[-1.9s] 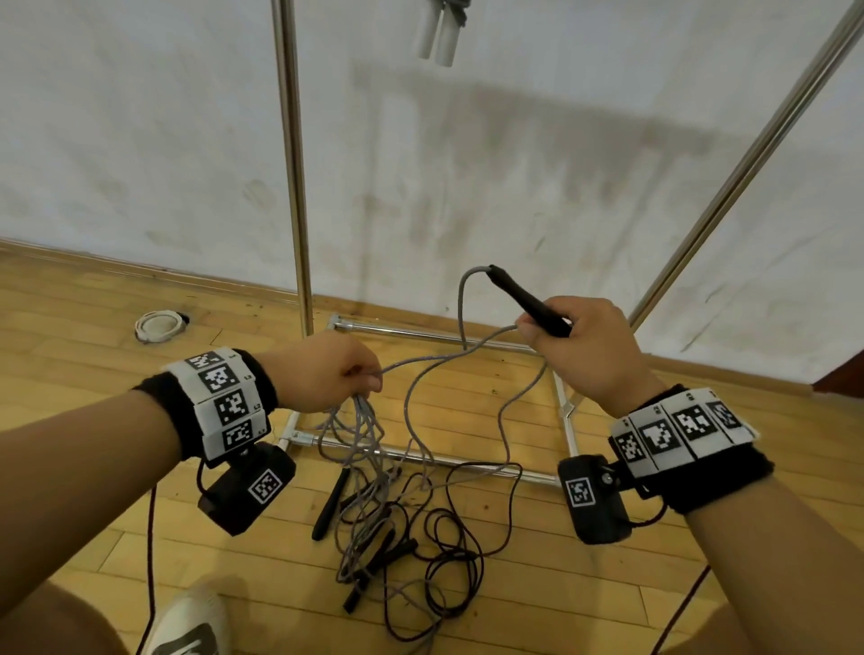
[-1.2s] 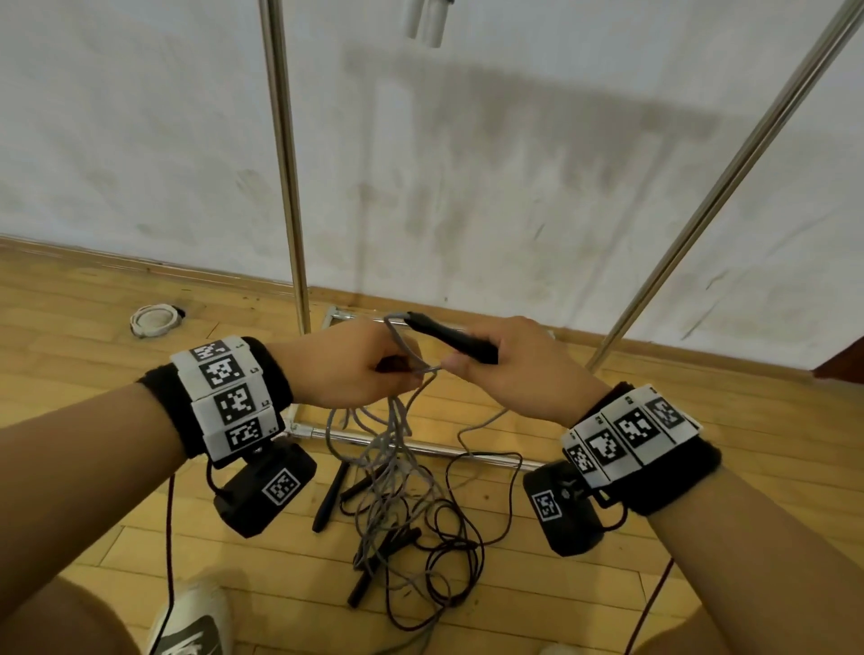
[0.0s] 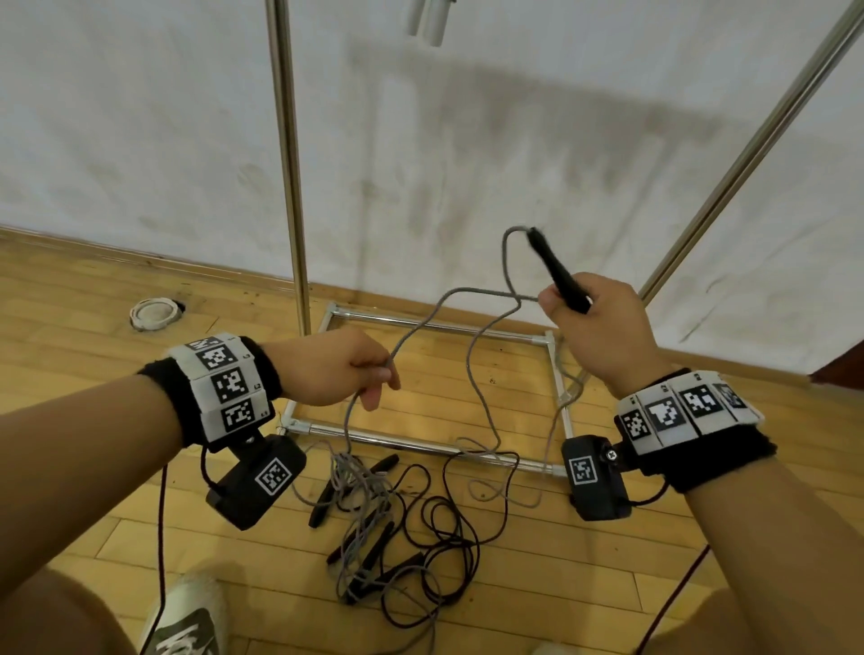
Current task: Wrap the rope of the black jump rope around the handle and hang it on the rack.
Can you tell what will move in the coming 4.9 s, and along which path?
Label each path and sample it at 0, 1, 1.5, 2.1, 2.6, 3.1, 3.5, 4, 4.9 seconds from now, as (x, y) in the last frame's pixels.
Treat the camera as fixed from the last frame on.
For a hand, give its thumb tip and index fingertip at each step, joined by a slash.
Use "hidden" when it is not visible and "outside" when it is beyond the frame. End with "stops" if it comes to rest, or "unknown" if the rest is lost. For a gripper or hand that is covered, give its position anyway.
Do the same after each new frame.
jump rope with black handles and gray cord: (556, 271) (483, 306) (493, 276) (491, 303) (450, 326) (575, 231) (526, 254) (491, 267) (517, 283)
left hand: (391, 370)/(391, 398) (419, 351)/(419, 379) (410, 372)/(409, 386) (422, 354)/(416, 380) (438, 337)/(429, 374) (386, 364)/(378, 387) (435, 298)/(436, 328) (434, 342)/(429, 352) (410, 346)/(406, 364)
right hand: (543, 289)/(545, 301) (468, 332)/(464, 326) (472, 303)/(481, 321) (481, 327)/(477, 315) (440, 347)/(443, 344) (549, 255)/(553, 272) (515, 290)/(515, 264) (478, 292)/(477, 309) (501, 314)/(512, 300)

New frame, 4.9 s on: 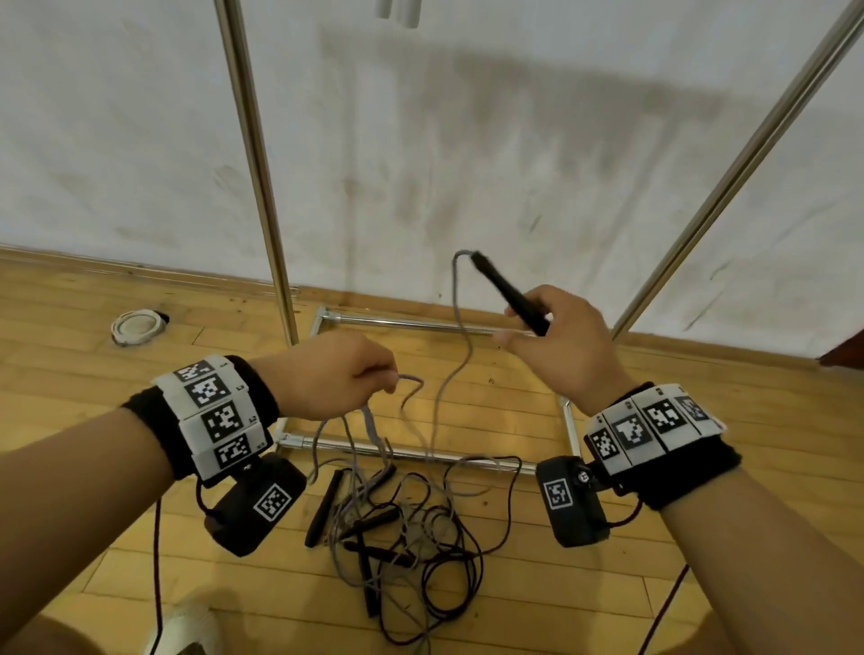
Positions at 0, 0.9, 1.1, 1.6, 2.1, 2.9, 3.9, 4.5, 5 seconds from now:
jump rope with black handles and gray cord: (510, 294) (517, 247) (506, 272) (436, 313) (541, 243) (430, 331) (512, 261) (398, 356) (403, 393)
left hand: (395, 370)/(392, 389) (356, 400)/(356, 406) (355, 374)/(357, 393) (399, 321)/(401, 347) (352, 402)/(343, 430) (376, 352)/(371, 382) (362, 395)/(367, 392) (397, 323)/(399, 317) (413, 344)/(420, 332)
right hand: (493, 329)/(505, 313) (487, 272)/(485, 283) (494, 295)/(488, 291) (421, 335)/(439, 352) (507, 260)/(506, 276) (423, 347)/(425, 336) (494, 285)/(494, 301) (429, 355)/(416, 347) (396, 398)/(398, 375)

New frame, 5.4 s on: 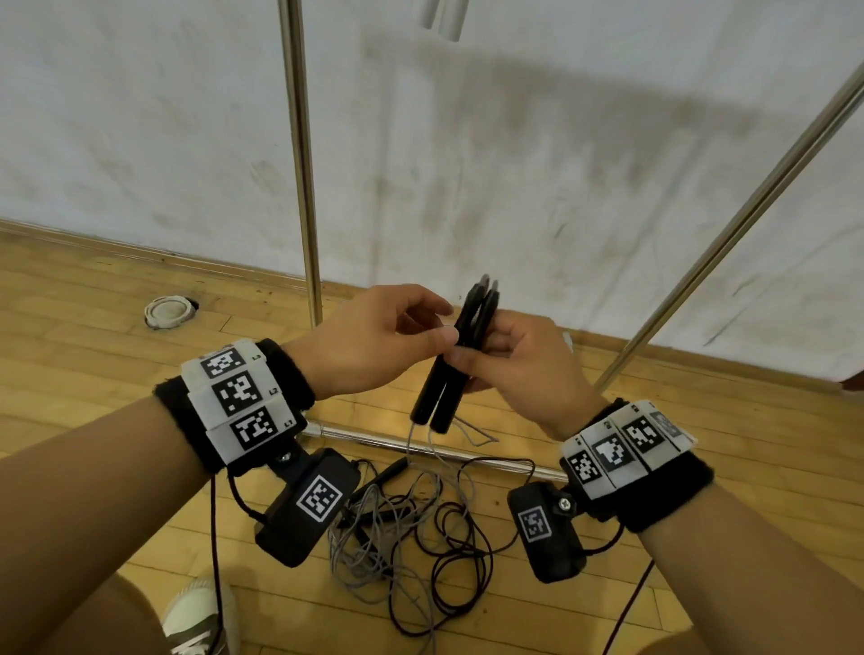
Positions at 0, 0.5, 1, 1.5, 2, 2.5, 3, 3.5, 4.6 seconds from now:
jump rope with black handles and gray cord: (456, 354) (476, 304) (466, 289) (399, 248) (439, 263) (458, 266) (439, 269) (457, 294) (422, 384)
left hand: (454, 331)/(455, 311) (454, 354)/(458, 362) (441, 336)/(439, 344) (379, 283)/(378, 297) (424, 304)/(422, 321) (440, 313)/(440, 330) (430, 299)/(417, 330) (443, 327)/(433, 352) (417, 395)/(392, 414)
right hand: (448, 355)/(450, 336) (469, 310)/(471, 294) (498, 322)/(494, 307) (523, 292)/(517, 302) (453, 337)/(439, 316) (438, 327)/(444, 347) (434, 362)/(417, 349) (466, 361)/(452, 367) (426, 350)/(449, 402)

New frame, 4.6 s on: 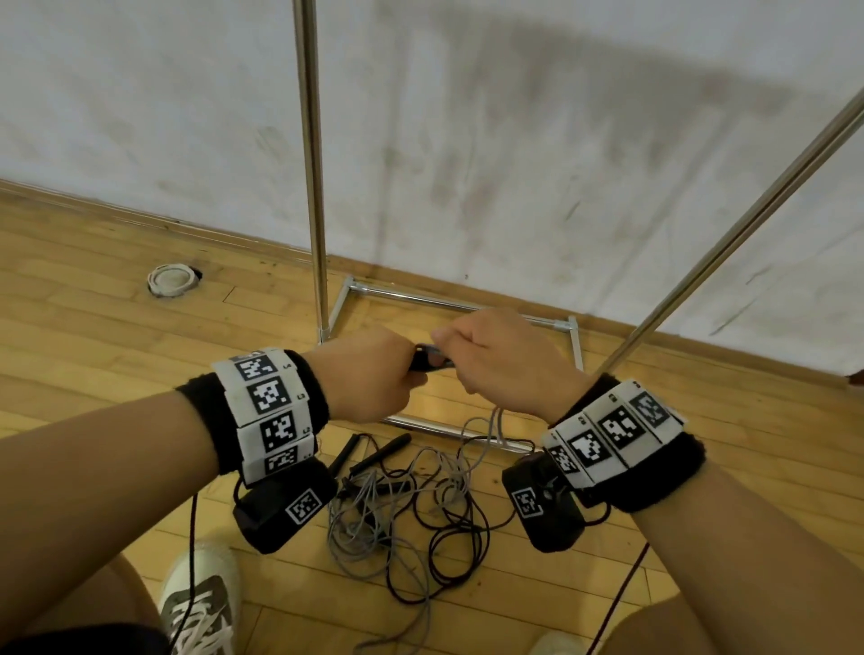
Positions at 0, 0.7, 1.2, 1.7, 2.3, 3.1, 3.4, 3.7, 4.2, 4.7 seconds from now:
jump rope with black handles and gray cord: (429, 358) (447, 286) (459, 295) (488, 384) (448, 417) (454, 301) (474, 319) (486, 371) (457, 426) (437, 354)
left hand: (423, 370)/(397, 388) (432, 314)/(420, 340) (444, 324)/(435, 345) (454, 411)/(439, 424) (428, 427)/(402, 435) (438, 320)/(423, 341) (452, 345)/(441, 362) (458, 392)/(439, 408) (436, 438)/(408, 447) (432, 368)/(410, 380)
right hand: (435, 322)/(457, 377) (446, 358)/(419, 361) (468, 371)/(438, 352) (483, 392)/(473, 383) (448, 369)/(467, 386) (465, 354)/(440, 348) (466, 364)/(453, 379) (488, 392)/(473, 395) (458, 373)/(469, 398) (467, 355)/(455, 374)

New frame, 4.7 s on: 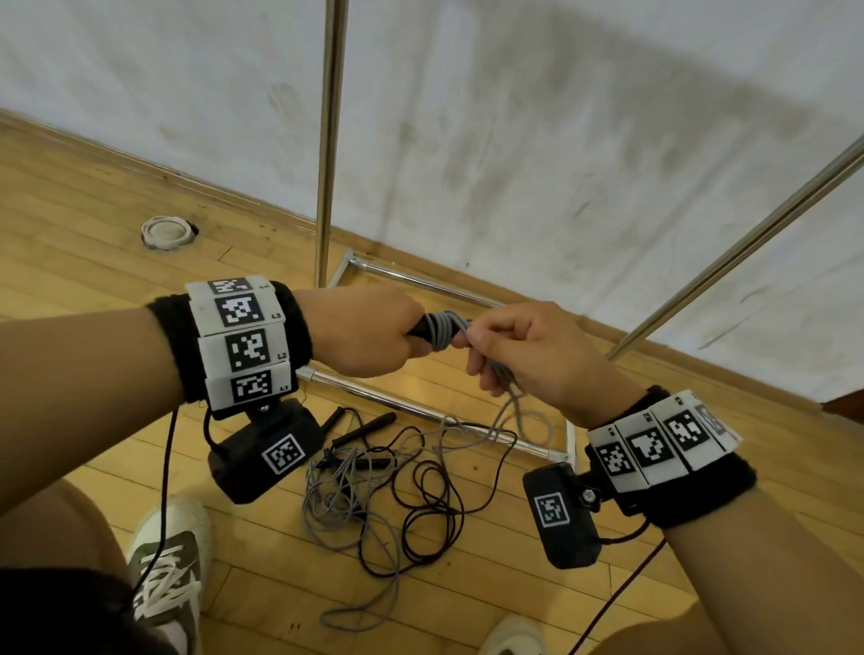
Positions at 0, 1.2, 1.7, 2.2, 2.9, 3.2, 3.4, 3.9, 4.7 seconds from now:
jump rope with black handles and gray cord: (440, 328) (467, 403) (447, 393) (457, 333) (475, 324) (479, 367) (466, 398) (448, 406) (461, 311)
left hand: (433, 342)/(409, 352) (440, 412)/(413, 416) (429, 403)/(405, 403) (437, 345)/(416, 353) (454, 341)/(433, 363) (460, 385)/(434, 405) (441, 411)/(415, 424) (429, 410)/(400, 418) (435, 326)/(414, 339)
right hand: (470, 332)/(456, 349) (466, 390)/(486, 403) (474, 339)/(476, 383) (461, 356)/(470, 359) (484, 372)/(463, 374) (481, 386)/(476, 381) (479, 391)/(472, 394) (476, 352)/(484, 376) (488, 349)/(467, 350)

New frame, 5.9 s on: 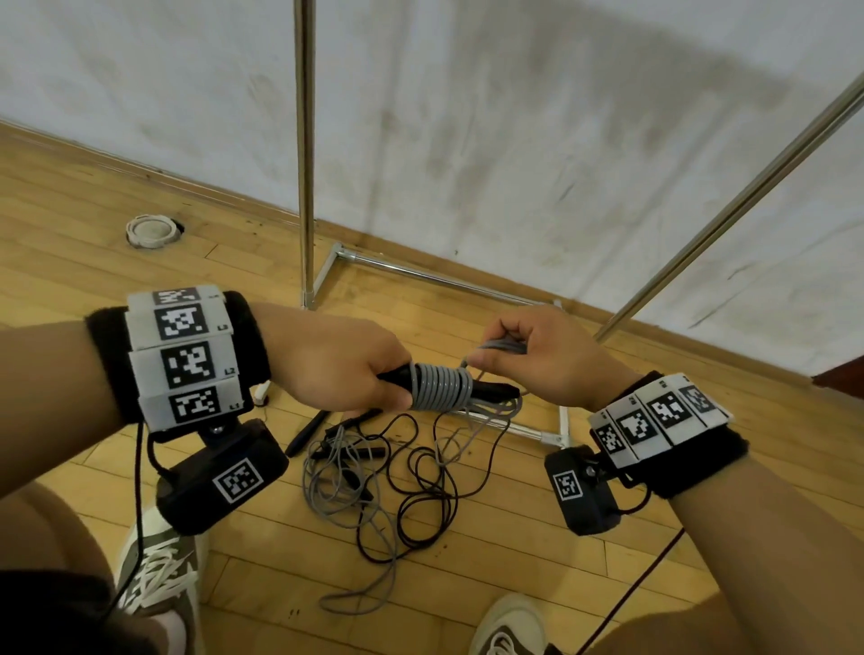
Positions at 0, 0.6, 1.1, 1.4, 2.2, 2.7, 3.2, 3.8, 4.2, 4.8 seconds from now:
jump rope with black handles and gray cord: (441, 388) (441, 305) (451, 307) (453, 350) (437, 343) (449, 288) (460, 311) (459, 385) (444, 383) (458, 296)
left hand: (416, 395)/(387, 405) (416, 321)/(397, 334) (418, 327)/(407, 343) (415, 362)/(397, 378) (409, 357)/(387, 366) (411, 310)/(395, 328) (422, 333)/(407, 351) (419, 396)/(385, 406) (414, 393)/(384, 396) (427, 316)/(411, 329)
right hand: (463, 355)/(479, 358) (484, 324)/(471, 327) (479, 333)/(466, 356) (469, 376)/(461, 375) (496, 319)/(490, 336) (494, 316)/(474, 331) (486, 343)/(474, 354) (464, 369)/(483, 376) (482, 326)/(485, 363) (495, 316)/(481, 337)

